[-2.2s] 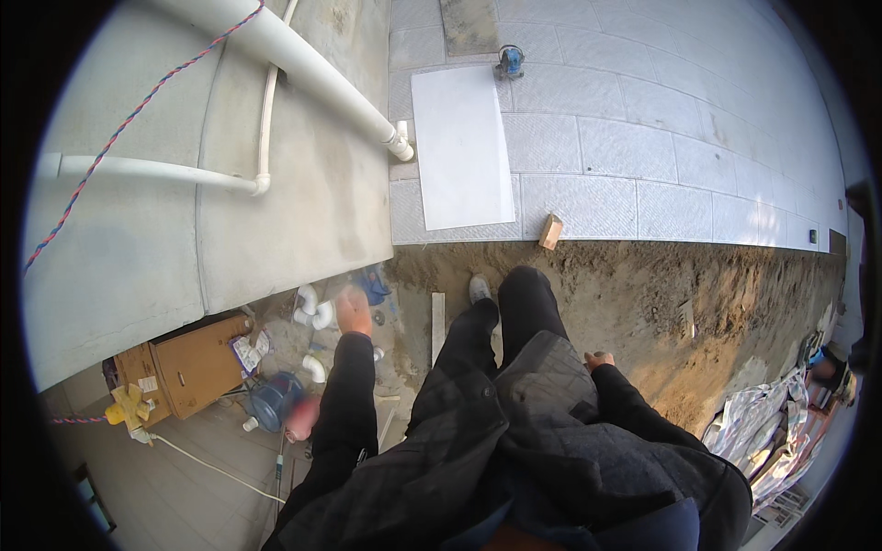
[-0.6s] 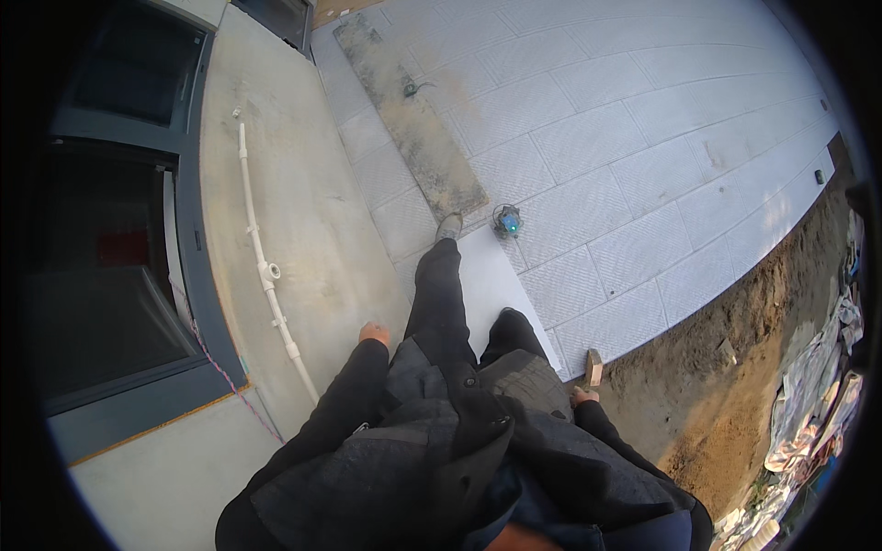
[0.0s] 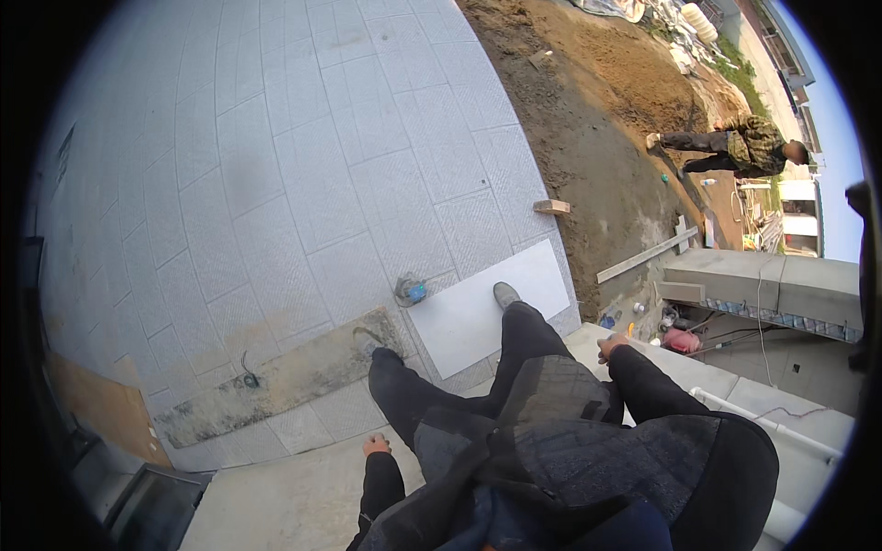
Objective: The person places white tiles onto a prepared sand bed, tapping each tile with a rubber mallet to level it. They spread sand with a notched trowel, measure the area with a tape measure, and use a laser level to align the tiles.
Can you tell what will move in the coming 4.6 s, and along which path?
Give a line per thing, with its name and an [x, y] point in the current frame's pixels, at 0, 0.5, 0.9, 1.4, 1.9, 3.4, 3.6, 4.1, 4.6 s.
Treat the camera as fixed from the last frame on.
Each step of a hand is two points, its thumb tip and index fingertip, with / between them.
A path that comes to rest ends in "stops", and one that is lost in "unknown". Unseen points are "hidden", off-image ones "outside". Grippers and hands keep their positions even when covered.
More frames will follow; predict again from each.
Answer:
left hand: [378, 433]/[378, 433] [313, 309]/[310, 304] [352, 246]/[350, 238] [357, 277]/[353, 272] [374, 269]/[372, 263] [411, 311]/[415, 278] [410, 310]/[414, 279] [400, 307]/[410, 273] [395, 303]/[397, 267]
right hand: [599, 340]/[601, 349] [492, 269]/[493, 272] [487, 238]/[490, 238] [504, 239]/[506, 240] [465, 313]/[469, 320] [428, 277]/[427, 285] [427, 275]/[427, 282] [513, 274]/[518, 272] [522, 279]/[525, 278]

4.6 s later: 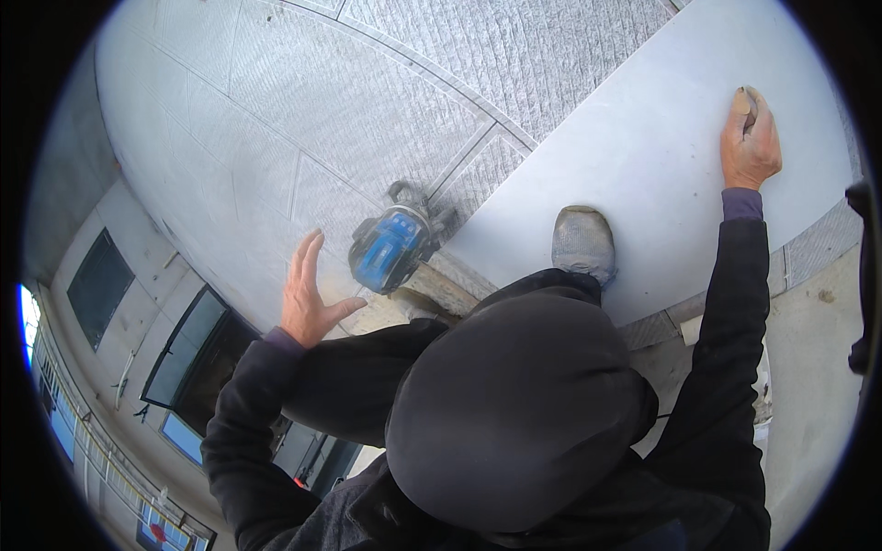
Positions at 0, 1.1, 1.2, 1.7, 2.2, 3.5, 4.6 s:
left hand: [359, 302]/[320, 234] [387, 295]/[341, 228] [388, 290]/[344, 226] [383, 302]/[338, 231] [373, 306]/[337, 233] [396, 293]/[350, 241] [394, 286]/[355, 239]
right hand: [737, 92]/[746, 90] [746, 86]/[756, 81] [746, 86]/[756, 81] [742, 88]/[750, 85] [735, 90]/[743, 88] [468, 231]/[463, 215] [454, 227]/[448, 220]

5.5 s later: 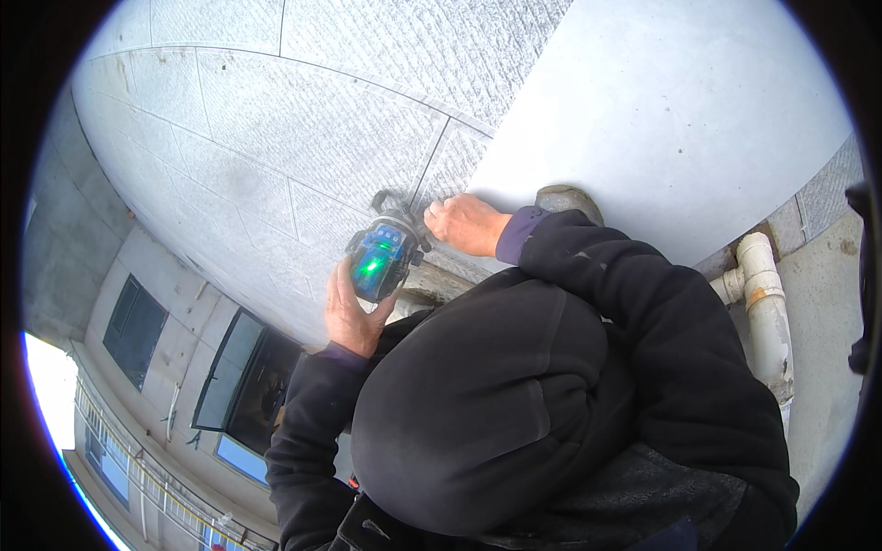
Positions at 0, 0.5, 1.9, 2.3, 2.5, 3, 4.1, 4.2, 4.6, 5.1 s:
blue laser level: [383, 256] [384, 256] [405, 228] [392, 243] stops
left hand: [392, 293]/[347, 256] [393, 293]/[349, 256] [393, 284]/[348, 229] [400, 301]/[345, 246] [405, 302]/[352, 246] stops
right hand: [445, 225]/[437, 218] [445, 225]/[439, 218] [441, 175]/[466, 183] [424, 175]/[452, 178] [423, 174]/[449, 178] [426, 171]/[452, 180] [432, 160]/[454, 173] [432, 161]/[454, 172] [416, 176]/[439, 174] [417, 171]/[441, 171]

